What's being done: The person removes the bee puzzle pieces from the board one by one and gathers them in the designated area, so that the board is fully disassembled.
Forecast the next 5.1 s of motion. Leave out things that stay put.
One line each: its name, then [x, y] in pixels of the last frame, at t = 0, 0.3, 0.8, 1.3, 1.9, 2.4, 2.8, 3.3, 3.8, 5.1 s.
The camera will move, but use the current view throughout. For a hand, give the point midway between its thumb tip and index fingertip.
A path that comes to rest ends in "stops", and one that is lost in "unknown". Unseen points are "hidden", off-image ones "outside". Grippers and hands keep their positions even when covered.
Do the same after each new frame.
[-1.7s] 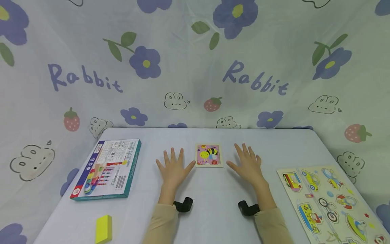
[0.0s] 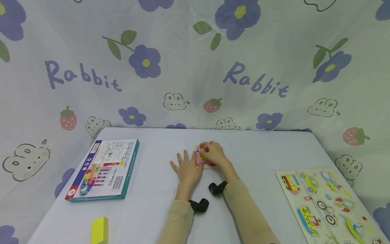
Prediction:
pink corner puzzle piece with orange mark: [200, 149] [201, 149] [200, 149] [200, 148] [200, 149] [201, 148] [202, 147] [217, 144] [228, 146] [229, 148]
right hand: [196, 149] [194, 151] [194, 152] [195, 152] [194, 152] [194, 151] [197, 149] [215, 144] [226, 147] [227, 146]

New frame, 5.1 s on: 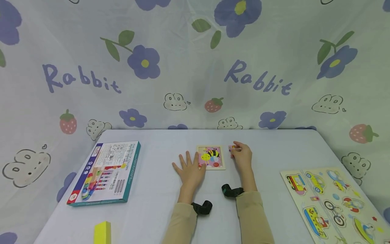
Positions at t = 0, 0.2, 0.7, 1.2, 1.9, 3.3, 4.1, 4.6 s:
pink puzzle piece with bee antennae: [210, 150] [210, 150] [210, 150] [209, 150] [208, 149] [233, 143] [243, 147] [243, 147]
right hand: [229, 147] [225, 146] [206, 150] [201, 153] [203, 150] [233, 141] [244, 147] [245, 147]

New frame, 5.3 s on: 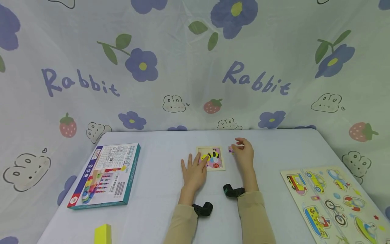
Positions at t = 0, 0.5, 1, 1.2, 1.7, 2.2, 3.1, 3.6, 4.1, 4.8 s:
pink corner puzzle piece with bee tail: [217, 152] [217, 151] [217, 152] [217, 152] [217, 152] [217, 148] [249, 144] [251, 149] stops
right hand: [231, 143] [212, 152] [210, 154] [210, 155] [210, 155] [213, 148] [250, 145] [253, 149] [253, 149] [236, 143]

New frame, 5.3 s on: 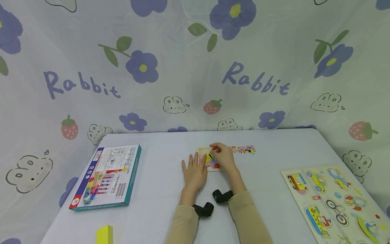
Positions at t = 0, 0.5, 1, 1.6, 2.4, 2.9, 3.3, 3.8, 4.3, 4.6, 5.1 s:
puzzle piece with yellow bee face: [207, 158] [205, 158] [205, 158] [205, 156] [227, 154] [233, 156] stops
right hand: [208, 150] [201, 158] [201, 160] [202, 157] [226, 154] [232, 157] [234, 156] [231, 152] [218, 150] [211, 154] [205, 159]

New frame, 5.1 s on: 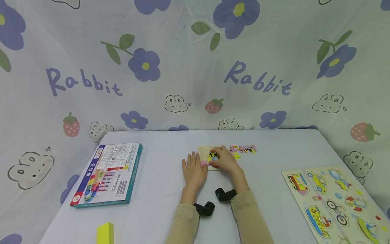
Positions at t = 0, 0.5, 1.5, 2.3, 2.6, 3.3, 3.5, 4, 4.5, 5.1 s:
puzzle piece with yellow and black stripes: [212, 157] [212, 156] [228, 150] [244, 156] stops
pink puzzle piece with bee wing: [219, 157] [219, 157] [219, 157] [219, 157] [219, 157] [219, 157] [219, 157] [218, 156] [220, 153] [250, 150]
right hand: [206, 158] [206, 158] [225, 151] [243, 157] [244, 156] [219, 154] [215, 157] [212, 157] [217, 153] [250, 149]

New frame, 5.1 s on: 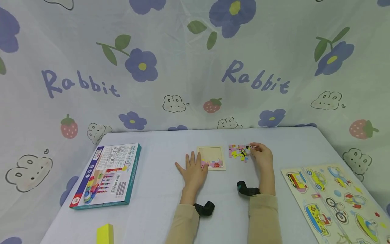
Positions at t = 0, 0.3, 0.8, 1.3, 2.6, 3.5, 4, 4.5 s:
mostly pink corner puzzle piece: [205, 164] [205, 164] [205, 164] [205, 164] [204, 164] [220, 157] [234, 162] [233, 163]
right hand: [249, 147] [254, 151] [254, 153] [249, 146] [200, 165] [218, 157] [232, 161] [229, 161]

